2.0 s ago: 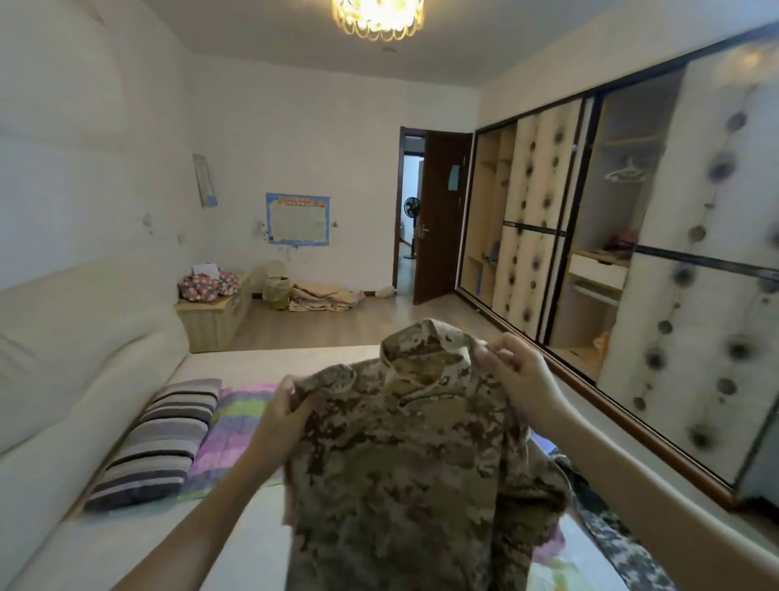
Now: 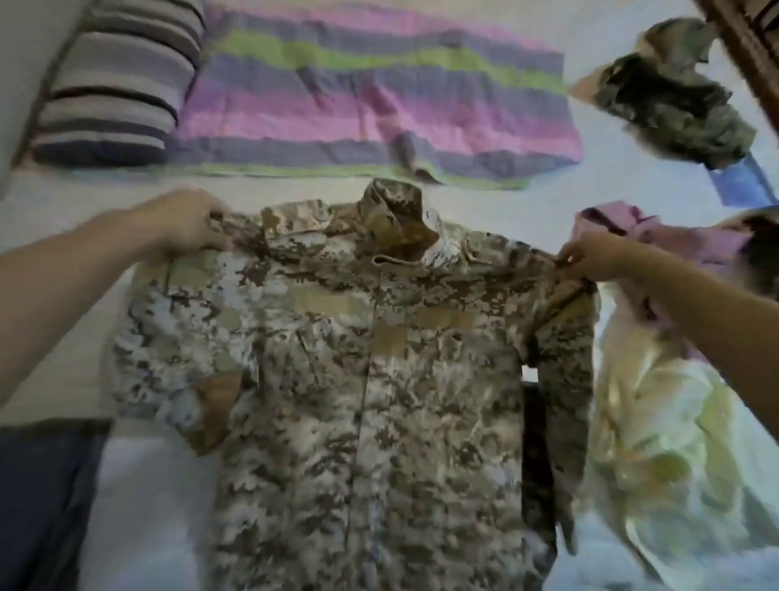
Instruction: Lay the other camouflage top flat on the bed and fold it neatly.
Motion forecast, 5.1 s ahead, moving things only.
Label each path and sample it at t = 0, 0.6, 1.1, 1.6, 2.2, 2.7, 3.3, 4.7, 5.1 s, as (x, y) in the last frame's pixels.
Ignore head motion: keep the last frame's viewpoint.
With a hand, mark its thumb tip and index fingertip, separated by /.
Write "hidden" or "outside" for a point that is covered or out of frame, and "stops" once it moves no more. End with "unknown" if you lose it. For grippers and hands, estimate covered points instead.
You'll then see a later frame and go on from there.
tan desert camouflage jacket: (377, 408) (376, 406) (371, 417) (374, 421) (389, 399) (395, 395) (398, 368) (370, 406) (339, 415)
left hand: (228, 251)/(227, 236) (245, 580)/(223, 554) outside (348, 505)/(332, 459) (412, 373)/(407, 347) (491, 343)/(485, 319) (498, 336)/(494, 309) (200, 402)/(179, 392) outside
right hand: (563, 276)/(560, 272) (495, 563)/(510, 559) outside (594, 485)/(649, 473) (753, 330)/(752, 329) (714, 340)/(717, 336) (739, 370)/(746, 376) (330, 350)/(330, 318) (319, 348)/(320, 312)

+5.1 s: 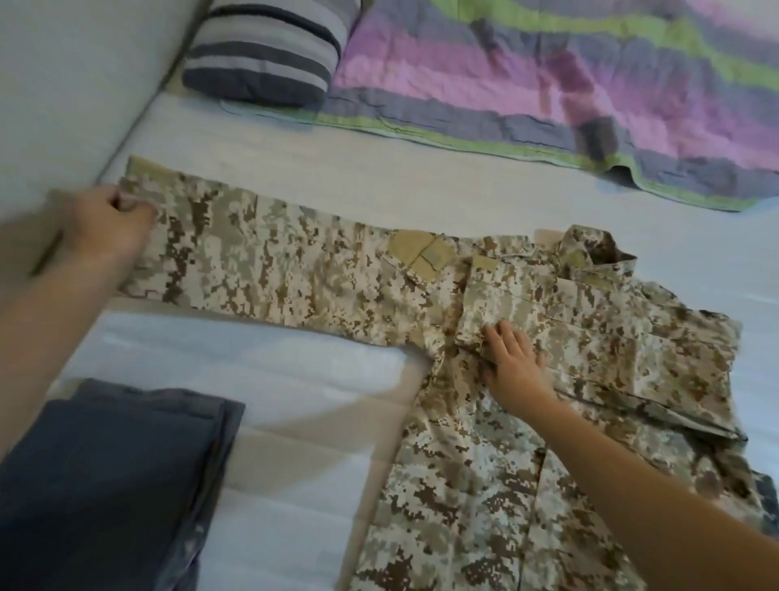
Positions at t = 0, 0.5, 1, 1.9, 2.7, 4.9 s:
tan desert camouflage jacket: (542, 469) (536, 461) (578, 448) (562, 443) (483, 423) (478, 468)
left hand: (149, 202)/(148, 209) (232, 291)/(221, 298) (382, 232)/(358, 232) (496, 316)/(449, 299) (402, 304)/(364, 285) (309, 467)/(322, 448)
right hand: (485, 364)/(489, 319) (461, 379)/(448, 323) (492, 323)/(491, 300) (714, 366)/(727, 365) (629, 325)/(623, 344) (675, 556)/(668, 520)

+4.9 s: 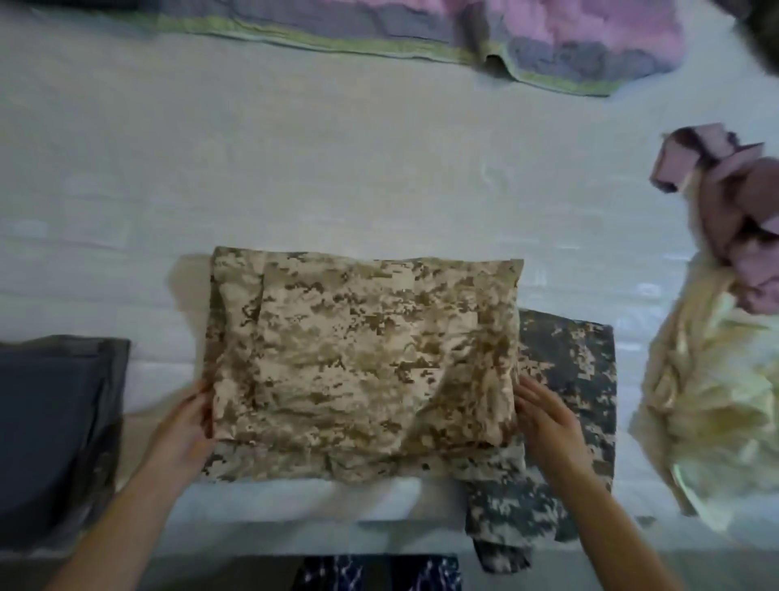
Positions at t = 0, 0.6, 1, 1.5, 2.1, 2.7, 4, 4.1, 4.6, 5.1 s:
tan desert camouflage jacket: (365, 359) (362, 370) (364, 367) (362, 368) (364, 367) (362, 366) (330, 392) (358, 387) (387, 399) (376, 390)
left hand: (209, 386)/(224, 369) (237, 384)/(236, 373) (275, 450)/(245, 451) (334, 449)/(330, 434) (226, 457)/(188, 452) (249, 381)/(233, 371) (411, 493)/(406, 452) (386, 462)/(384, 416) (371, 414)/(350, 361) (363, 350)/(356, 310)
right hand: (524, 397)/(521, 371) (502, 376)/(501, 371) (436, 471)/(449, 470) (392, 448)/(390, 443) (491, 408)/(505, 408) (477, 392)/(504, 372) (356, 398)/(358, 394) (402, 382)/(397, 386) (434, 366)/(465, 338) (384, 379)/(397, 339)

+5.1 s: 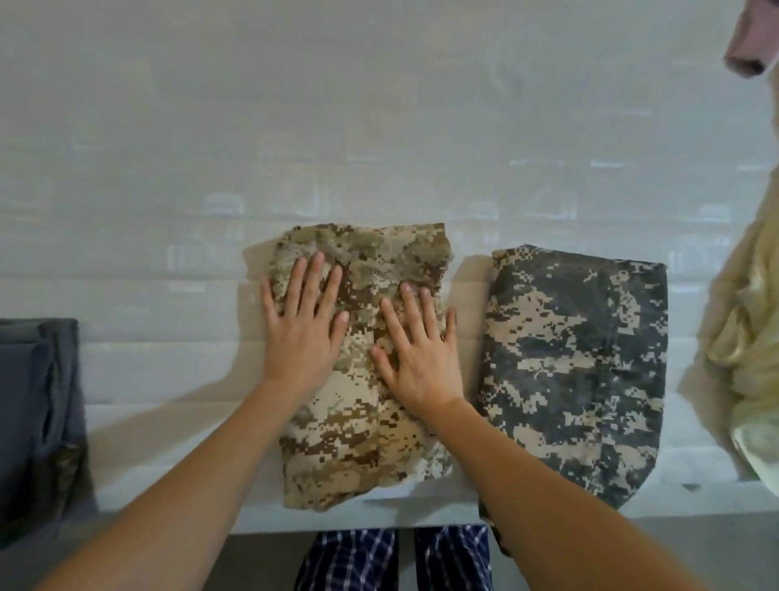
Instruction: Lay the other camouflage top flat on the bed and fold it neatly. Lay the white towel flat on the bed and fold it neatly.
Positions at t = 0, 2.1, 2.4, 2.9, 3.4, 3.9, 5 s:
tan desert camouflage jacket: (363, 359) (552, 388) (550, 389) (493, 410) (552, 431) (579, 426) (579, 426)
left hand: (347, 312)/(335, 264) (587, 399)/(523, 372) (565, 398)/(456, 353) (478, 418)/(426, 392) outside outside outside
right hand: (375, 344)/(389, 297) (704, 375)/(636, 390) (680, 373)/(626, 369) (602, 405)/(576, 384) outside outside outside

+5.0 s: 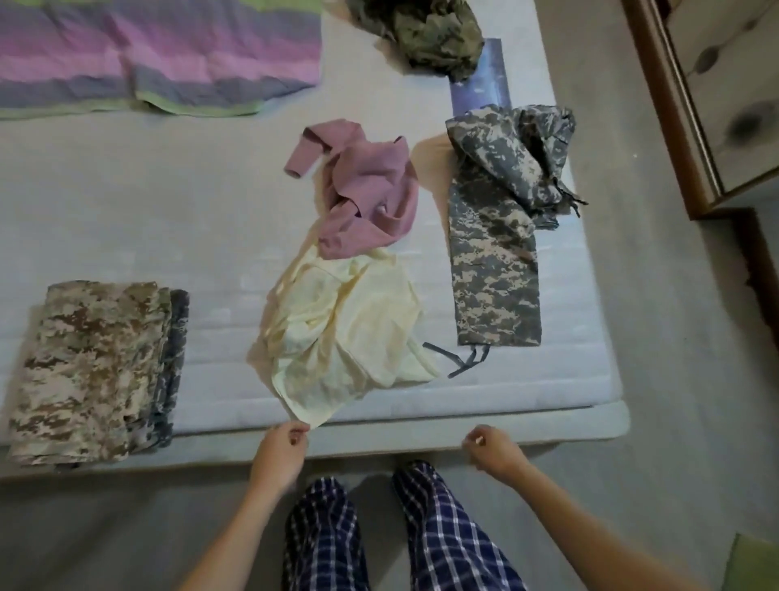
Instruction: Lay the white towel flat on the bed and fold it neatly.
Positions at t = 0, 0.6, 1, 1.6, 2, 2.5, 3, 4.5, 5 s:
pale yellow short-sleeved dress: (347, 329) (345, 326) (373, 350) (310, 374) (392, 358) (595, 422) (714, 234) outside (354, 198)
left hand: (302, 438)/(308, 432) (345, 382)/(308, 367) (260, 360)/(271, 360) unknown
right hand: (463, 442)/(466, 446) (397, 362)/(399, 369) (483, 333)/(476, 338) outside/(777, 220) unknown

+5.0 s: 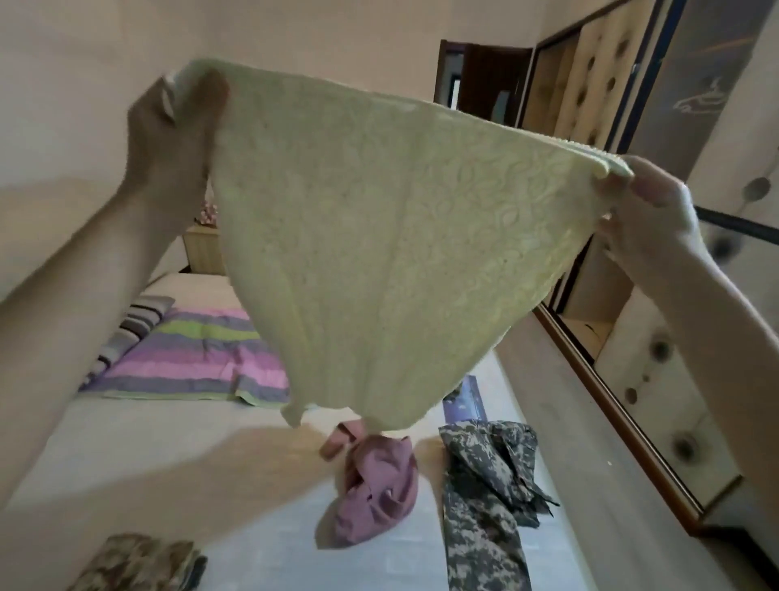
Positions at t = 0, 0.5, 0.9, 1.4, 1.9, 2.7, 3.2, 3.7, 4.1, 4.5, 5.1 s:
pale yellow short-sleeved dress: (373, 490) (357, 579) (353, 581) (354, 568) (349, 564) (350, 552) (341, 543) (346, 532) (352, 525) (351, 516) (345, 543)

